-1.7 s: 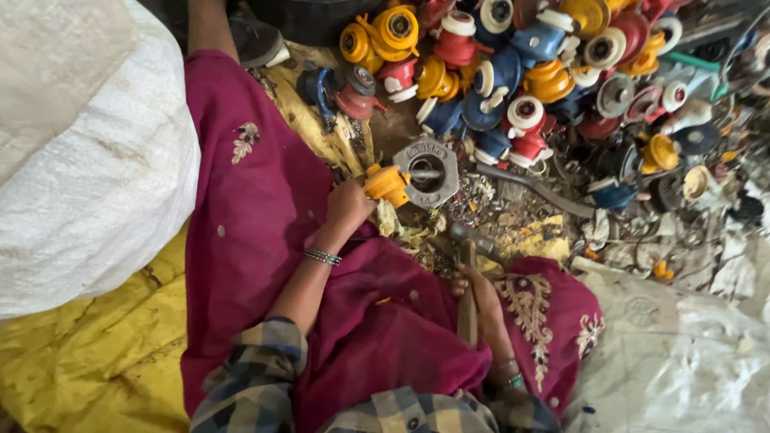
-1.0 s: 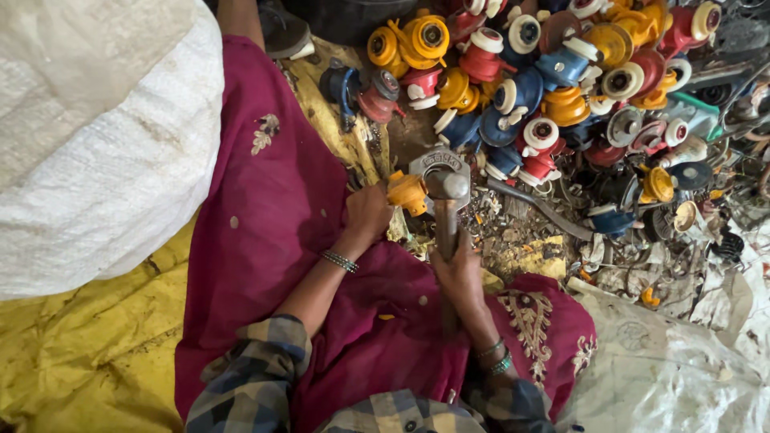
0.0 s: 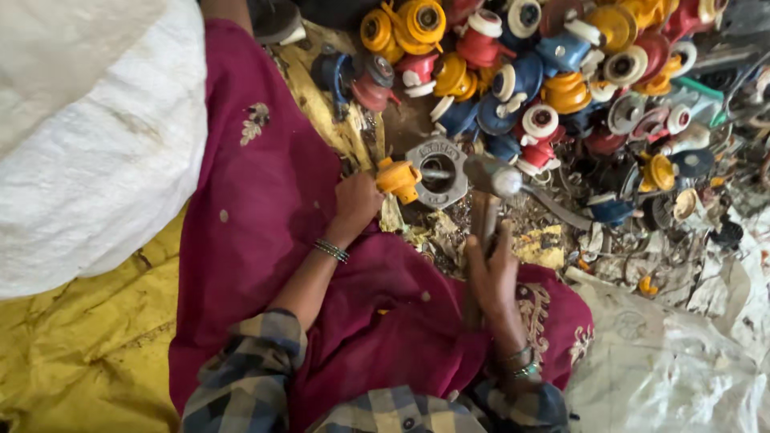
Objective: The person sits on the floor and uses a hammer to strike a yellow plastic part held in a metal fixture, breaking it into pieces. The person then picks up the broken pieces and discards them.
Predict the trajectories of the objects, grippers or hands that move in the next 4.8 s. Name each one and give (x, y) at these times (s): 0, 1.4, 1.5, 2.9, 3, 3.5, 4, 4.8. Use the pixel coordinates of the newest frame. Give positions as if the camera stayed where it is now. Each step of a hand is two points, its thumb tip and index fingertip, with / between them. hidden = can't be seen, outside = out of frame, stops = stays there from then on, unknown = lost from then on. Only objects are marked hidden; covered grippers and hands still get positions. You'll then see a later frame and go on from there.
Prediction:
yellow gas regulator: (398, 179) (397, 185) (396, 185) (400, 183) (398, 183) (399, 182) (399, 204) (398, 189)
wooden-handled hammer: (484, 223) (493, 225) (511, 224) (480, 228) (498, 226) (452, 224) (530, 226) (448, 233)
right hand: (474, 242)/(488, 232) (483, 226)/(492, 222) (503, 237)/(506, 226) (473, 228)/(479, 228) (494, 239)/(500, 232) (442, 229)/(456, 217) (521, 238)/(521, 230) (445, 242)/(451, 241)

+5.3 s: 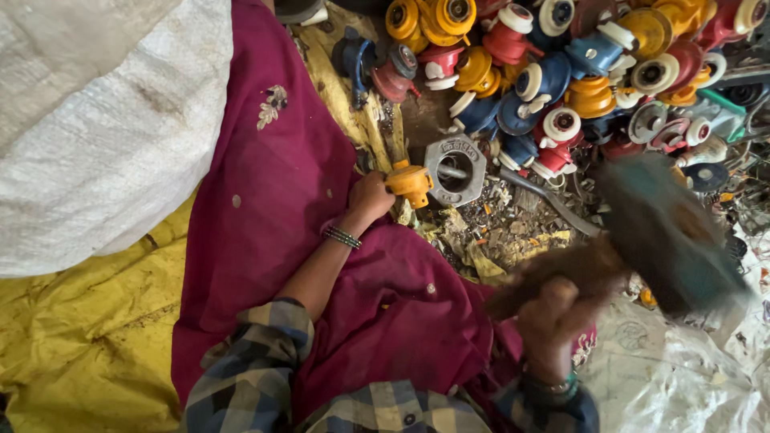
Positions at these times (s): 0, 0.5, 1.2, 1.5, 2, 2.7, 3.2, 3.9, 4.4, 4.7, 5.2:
wooden-handled hammer: (605, 262) (534, 227) (574, 260) (511, 231) (453, 227) (471, 260) (471, 263) (470, 261) (485, 251) (461, 239) (464, 227)
left hand: (391, 190)/(387, 181) (391, 195)/(388, 184) (387, 189)/(385, 182) (392, 193)/(391, 181) (393, 193)/(395, 183) (409, 218)/(404, 174) (404, 217)/(423, 180) (413, 216)/(389, 188) (406, 214)/(389, 188) (412, 214)/(390, 194) (396, 203)/(390, 202)
right hand: (559, 280)/(547, 262) (524, 236)/(524, 231) (524, 263)/(520, 262) (500, 227)/(507, 227) (448, 234)/(466, 227) (472, 247)/(467, 255) (475, 244)/(466, 254) (464, 244)/(463, 248) (476, 254)/(480, 252) (451, 247)/(468, 237) (464, 246)/(464, 232)

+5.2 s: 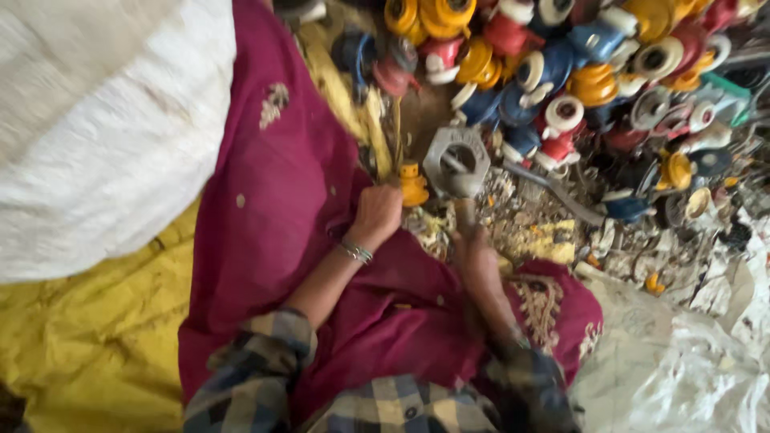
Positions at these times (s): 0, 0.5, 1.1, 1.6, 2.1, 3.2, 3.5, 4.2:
yellow gas regulator: (411, 186) (413, 178) (414, 175) (417, 169) (420, 166) (412, 177) (407, 176) (406, 182)
wooden-handled hammer: (467, 224) (527, 238) (497, 261) (514, 251) stops
curved metal blade: (553, 189) (553, 189) (553, 189) (553, 189) (550, 194) (572, 246) (539, 187) (454, 166)
left hand: (399, 201)/(392, 200) (420, 206)/(398, 172) (420, 200)/(400, 173) (429, 192)/(407, 167) (417, 190)/(408, 151) (390, 160)/(399, 193) (385, 158)/(397, 174) (385, 152)/(387, 175)
right hand: (466, 242)/(466, 229) (508, 250)/(530, 233) (519, 249)/(499, 244) (530, 254)/(555, 259) (512, 166)/(499, 169) (503, 258)/(500, 257) (474, 260)/(478, 253) (445, 259)/(459, 244)

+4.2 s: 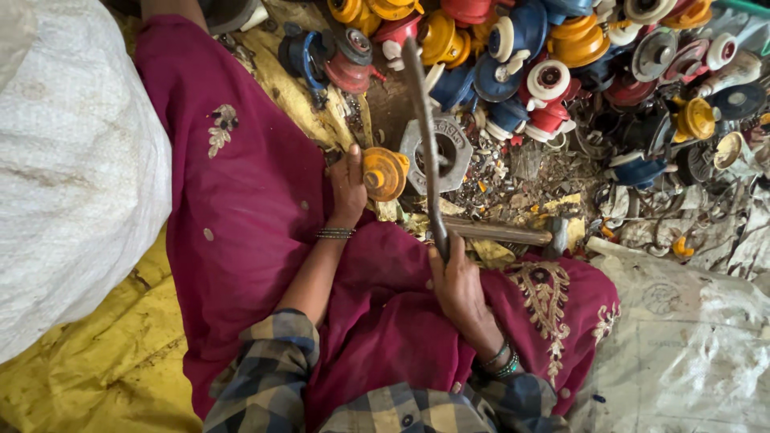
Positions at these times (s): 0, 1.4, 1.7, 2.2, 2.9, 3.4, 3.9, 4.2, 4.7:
yellow gas regulator: (383, 174) (378, 160) (391, 166) (399, 199) (398, 198) (398, 190) (407, 192) stops
curved metal blade: (428, 150) (436, 141) (497, 126) (487, 138) (458, 178) (467, 166) stops
left hand: (354, 147)/(362, 170) (346, 143)/(357, 154) (379, 158)/(370, 150) (410, 189)/(395, 168) (401, 218)/(395, 176) (397, 203)/(394, 170) (413, 208)/(407, 169) (419, 198)/(410, 165) (420, 198)/(409, 167)
right hand: (433, 251)/(448, 232) (445, 236)/(462, 222) (467, 235)/(480, 224) (461, 237)/(474, 225) (456, 226)/(465, 224) (424, 201)/(427, 185) (431, 200)/(435, 190) (431, 196)/(435, 190) (431, 193)/(434, 189)

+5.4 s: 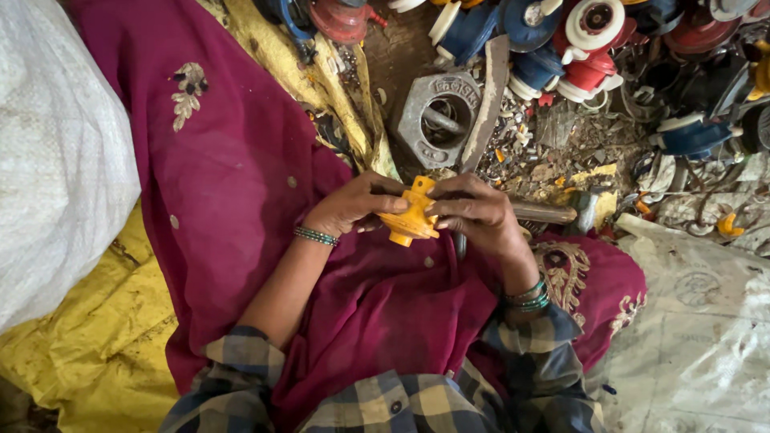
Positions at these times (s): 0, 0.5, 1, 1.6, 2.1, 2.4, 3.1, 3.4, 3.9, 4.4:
yellow gas regulator: (410, 213) (410, 203) (398, 165) (381, 145) (395, 173) (403, 172) (414, 181) (385, 156) (381, 149) (390, 159)
left hand: (401, 205)/(412, 210) (405, 206)/(415, 194) (410, 176)/(397, 149) (391, 148)/(377, 132) (402, 187)/(373, 137) (390, 164)/(386, 162) (416, 207)/(392, 166) (391, 184)/(367, 151) (382, 180)/(359, 136) (380, 182)/(373, 143)
right hand: (438, 230)/(433, 211) (429, 217)/(438, 195) (429, 172)/(428, 158) (462, 180)/(475, 160) (449, 213)/(472, 186) (455, 209)/(476, 185) (464, 197)/(471, 194) (466, 202)/(469, 194) (474, 198)/(474, 196) (474, 194)/(474, 193)

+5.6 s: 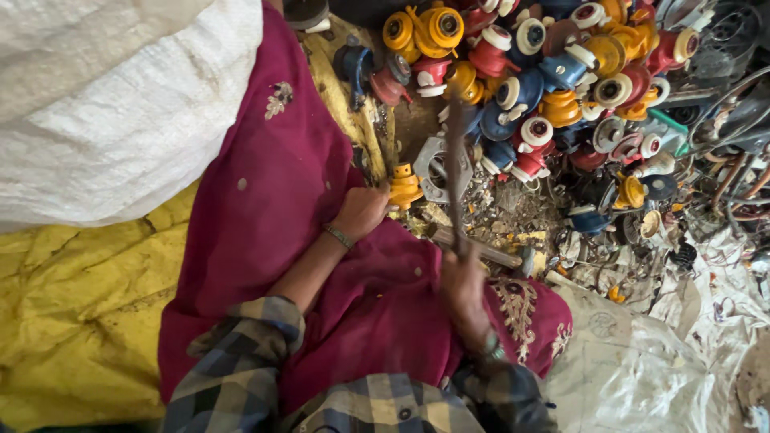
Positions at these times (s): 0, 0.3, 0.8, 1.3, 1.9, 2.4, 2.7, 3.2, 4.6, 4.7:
yellow gas regulator: (403, 188) (404, 188) (401, 179) (399, 181) (400, 186) (396, 181) (398, 177) (399, 165) stops
curved metal blade: (455, 186) (501, 184) (448, 195) (432, 203) (492, 225) (446, 207) (461, 210) (489, 214) (458, 205) (456, 204)
left hand: (394, 207)/(384, 190) (386, 198)/(385, 192) (394, 198)/(381, 181) (392, 199)/(378, 186) (390, 192)/(379, 183) (391, 200)/(374, 189) (393, 200)/(376, 188) (395, 185)/(378, 169) (393, 195)/(380, 180) (394, 191)/(382, 177)
right hand: (466, 241)/(467, 241) (483, 243)/(483, 245) (453, 258)/(458, 262) (441, 256)/(445, 249) (477, 262)/(477, 265) (457, 267)/(459, 263) (480, 269)/(484, 266) (492, 282)/(497, 277) (461, 262)/(465, 262) (455, 249)/(459, 251)

